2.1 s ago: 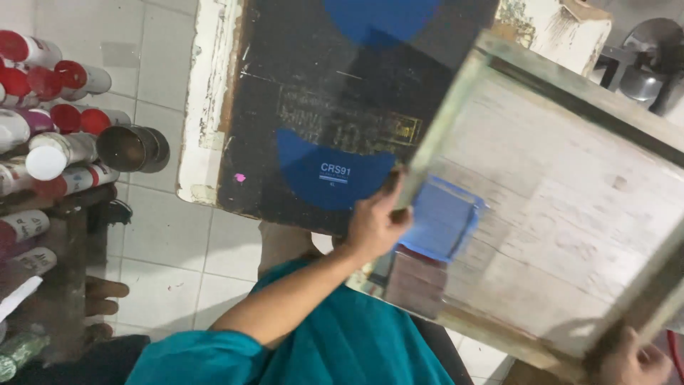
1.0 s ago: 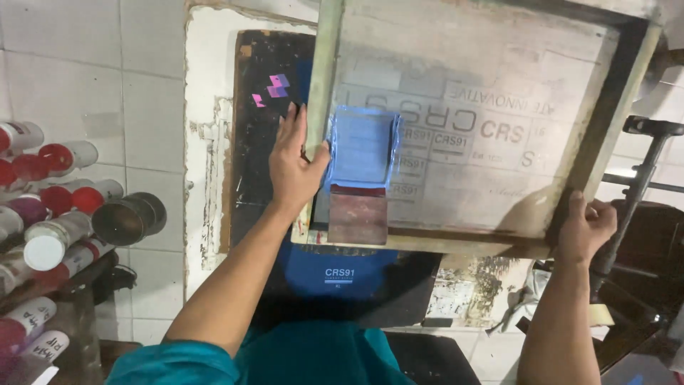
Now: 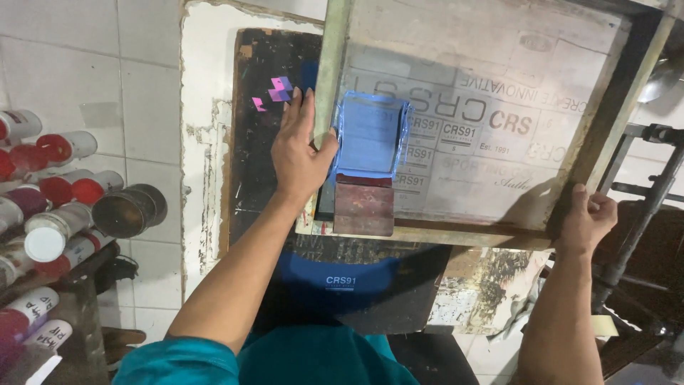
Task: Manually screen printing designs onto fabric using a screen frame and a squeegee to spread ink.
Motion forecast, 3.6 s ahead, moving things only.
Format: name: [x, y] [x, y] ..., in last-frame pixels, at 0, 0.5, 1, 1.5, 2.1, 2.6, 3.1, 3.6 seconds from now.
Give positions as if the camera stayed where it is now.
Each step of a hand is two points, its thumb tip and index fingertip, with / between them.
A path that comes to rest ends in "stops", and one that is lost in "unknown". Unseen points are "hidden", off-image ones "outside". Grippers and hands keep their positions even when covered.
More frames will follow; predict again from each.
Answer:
wooden screen printing frame: [478, 115] [476, 113] [469, 111] [465, 104] [468, 103] [474, 99] stops
small reddish-brown squeegee: [363, 206] [363, 206] [364, 170] [381, 90] [368, 140] [367, 155] [372, 122] [360, 202]
right hand: [584, 188]/[589, 202] [409, 222]/[433, 185] [372, 181]/[374, 169] [388, 98]/[393, 94] [385, 141]/[374, 138] [381, 163]/[372, 157] [384, 129]/[383, 125] [464, 193]/[504, 168]

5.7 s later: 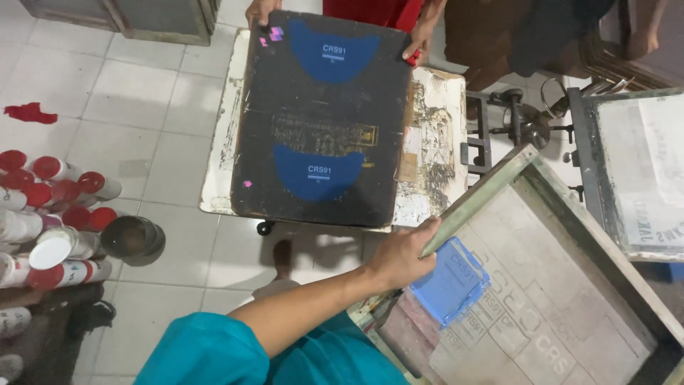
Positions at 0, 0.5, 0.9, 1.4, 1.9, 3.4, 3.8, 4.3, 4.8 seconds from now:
wooden screen printing frame: [529, 289] [509, 270] [453, 199] [382, 158] [376, 159] [362, 148] [358, 144] stops
small reddish-brown squeegee: [408, 334] [403, 312] [355, 251] [314, 226] [311, 225] [308, 202] [308, 199] [310, 185] [313, 190]
left hand: [433, 261]/[442, 225] [436, 252]/[454, 214] [371, 200]/[374, 173] [294, 179]/[281, 160] [291, 180]/[277, 160] [291, 179]/[278, 160] [284, 173]/[278, 159] stops

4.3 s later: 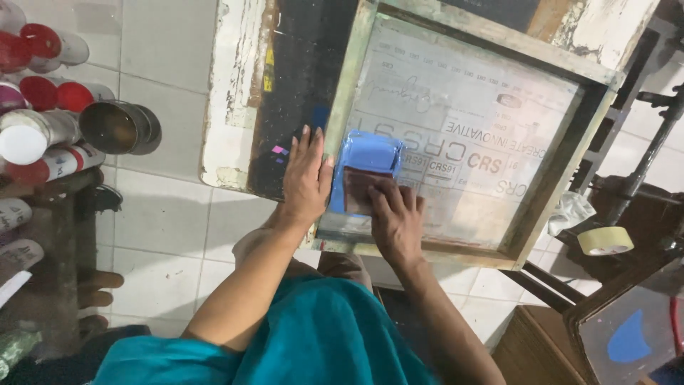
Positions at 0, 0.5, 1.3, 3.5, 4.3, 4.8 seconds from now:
wooden screen printing frame: [460, 137] [463, 137] [462, 140] [626, 157] outside outside
small reddish-brown squeegee: [368, 191] [371, 197] [374, 164] [462, 194] [425, 10] [428, 3]
left hand: [333, 159]/[325, 132] [333, 159]/[325, 133] [333, 159]/[324, 133] [500, 92]/[508, 45] outside outside
right hand: [377, 199]/[372, 187] [383, 204]/[375, 192] [383, 171]/[379, 167] [672, 276]/outside [640, 32]/[658, 37] [637, 31]/[653, 37]

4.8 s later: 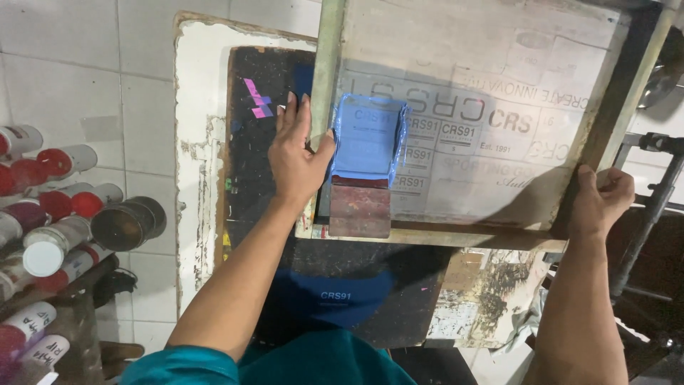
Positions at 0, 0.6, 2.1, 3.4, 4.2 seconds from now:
wooden screen printing frame: [477, 113] [476, 114] [447, 103] [448, 105] [452, 107]
small reddish-brown squeegee: [360, 209] [360, 209] [434, 138] [361, 126] [360, 155]
left hand: [328, 134]/[304, 98] [327, 133]/[303, 98] [323, 124]/[303, 95] stops
right hand: [587, 168]/[601, 179] [581, 172]/[597, 181] [431, 152]/[448, 151] [377, 129]/[381, 129] [369, 158]/[370, 151]

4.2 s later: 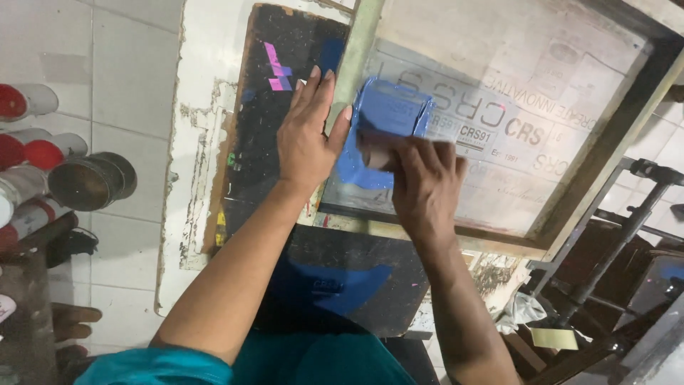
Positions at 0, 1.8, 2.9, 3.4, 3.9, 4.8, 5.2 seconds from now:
wooden screen printing frame: [494, 115] outside outside outside outside [418, 296] [416, 296]
small reddish-brown squeegee: [383, 151] outside outside outside outside [309, 379] [307, 379]
left hand: [348, 110]/[332, 76] outside/[457, 378] outside outside outside [289, 316]/[271, 297] [288, 317]/[270, 298]

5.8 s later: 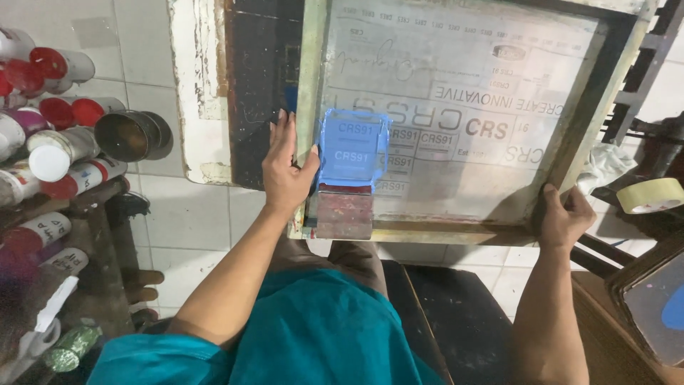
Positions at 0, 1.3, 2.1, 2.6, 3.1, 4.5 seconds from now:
wooden screen printing frame: [455, 113] [443, 109] [444, 105] [440, 104] [441, 107] [518, 114]
small reddish-brown squeegee: [344, 213] [345, 200] [345, 165] [344, 177] [344, 177] [371, 228]
left hand: [314, 147]/[290, 117] [310, 136]/[310, 102] [310, 136]/[309, 101] [310, 137]/[309, 100] [310, 138]/[310, 102] [345, 143]/[335, 102]
right hand: [551, 188]/[560, 208] [359, 210]/[351, 196] [359, 173]/[349, 159] [358, 174]/[353, 168] [361, 178]/[355, 171] [618, 198]/[629, 213]

